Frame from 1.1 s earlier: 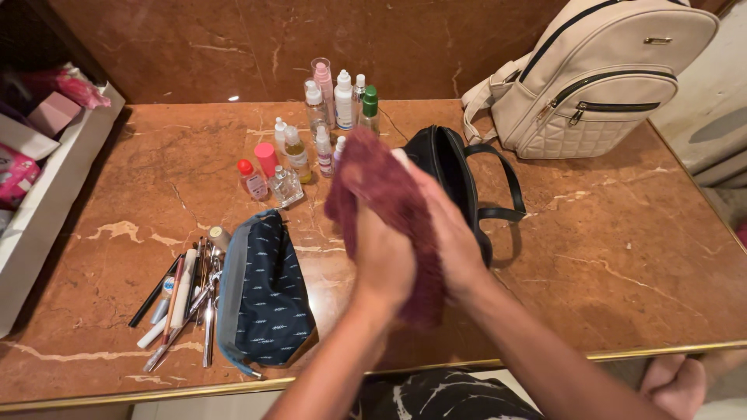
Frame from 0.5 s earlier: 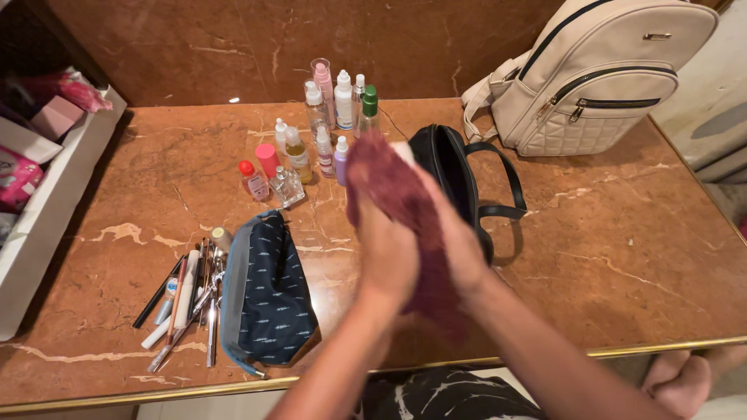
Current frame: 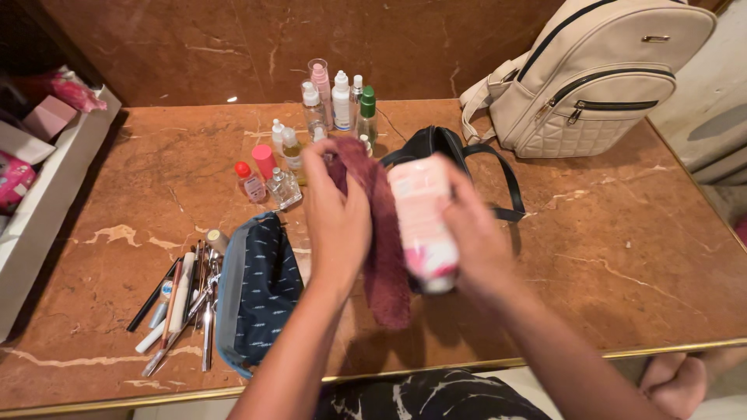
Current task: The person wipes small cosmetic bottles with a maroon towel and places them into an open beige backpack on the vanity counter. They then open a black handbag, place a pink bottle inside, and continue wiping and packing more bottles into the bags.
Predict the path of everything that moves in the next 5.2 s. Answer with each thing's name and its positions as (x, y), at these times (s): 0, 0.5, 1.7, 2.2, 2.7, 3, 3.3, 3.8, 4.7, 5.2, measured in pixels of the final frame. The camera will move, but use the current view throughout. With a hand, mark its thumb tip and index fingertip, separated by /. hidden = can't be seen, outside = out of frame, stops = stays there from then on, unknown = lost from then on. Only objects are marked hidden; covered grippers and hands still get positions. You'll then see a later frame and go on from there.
maroon towel: (379, 228) (361, 252) (361, 252) (361, 252) (361, 252) (361, 252) (361, 252) (361, 252) (354, 248) (359, 255)
flat pink bottle: (424, 222) (483, 135) hidden hidden hidden hidden hidden hidden hidden hidden
purple spray bottle: (340, 158) (340, 158) (340, 158) (340, 158) (342, 159) (343, 159) (344, 160) (368, 180) (408, 221) (403, 224)
black handbag: (438, 152) (438, 152) (455, 220) (452, 219) (438, 208) stops
left hand: (352, 167)/(345, 152) (417, 190)/(410, 173) (457, 208)/(480, 189) (462, 207)/(476, 184) (368, 145)/(367, 135) (343, 159)/(346, 140) (339, 155)/(341, 136) (358, 169)/(337, 128) (395, 273)/(352, 247) (344, 235)/(343, 233)
right hand: (441, 200)/(432, 160) (474, 134)/(482, 88) (445, 152)/(445, 142) (447, 153)/(453, 133) (428, 177)/(434, 169) (408, 185)/(414, 177) (414, 181)/(417, 176) (372, 209)/(376, 162) (405, 222)/(400, 212) (399, 225)/(393, 214)

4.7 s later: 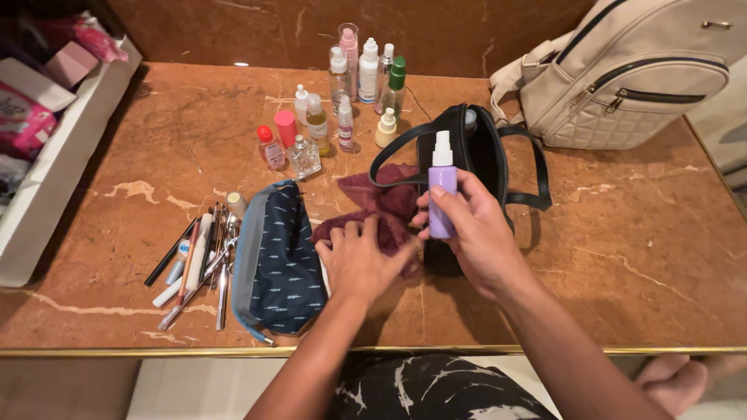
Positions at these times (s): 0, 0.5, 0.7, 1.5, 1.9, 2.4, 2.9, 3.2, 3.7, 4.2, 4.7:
maroon towel: (376, 216) (379, 224) (363, 218) (430, 183) (426, 173) (419, 163) (422, 147) (418, 170) (421, 187) (385, 132) (406, 140)
purple spray bottle: (442, 189) (435, 191) (450, 186) (463, 197) (451, 183) (433, 142) (415, 99) (419, 121) (452, 134) (447, 145) (440, 158)
left hand: (415, 244)/(372, 216) (366, 202)/(363, 200) (326, 179)/(334, 170) (388, 100)/(423, 102) (391, 100)/(419, 115) (396, 101)/(407, 92) (415, 110)/(423, 97) (400, 113)/(425, 120) (417, 148)/(418, 161) (416, 116)/(389, 108) (402, 88)/(389, 87)
right hand: (436, 190)/(430, 181) (431, 193)/(423, 182) (450, 185)/(440, 177) (460, 168)/(427, 169) (459, 150)/(434, 160) (455, 158)/(429, 151) (434, 173)/(423, 155) (432, 177)/(418, 165) (467, 138)/(472, 107) (419, 153)/(409, 149) (446, 135)/(423, 170)

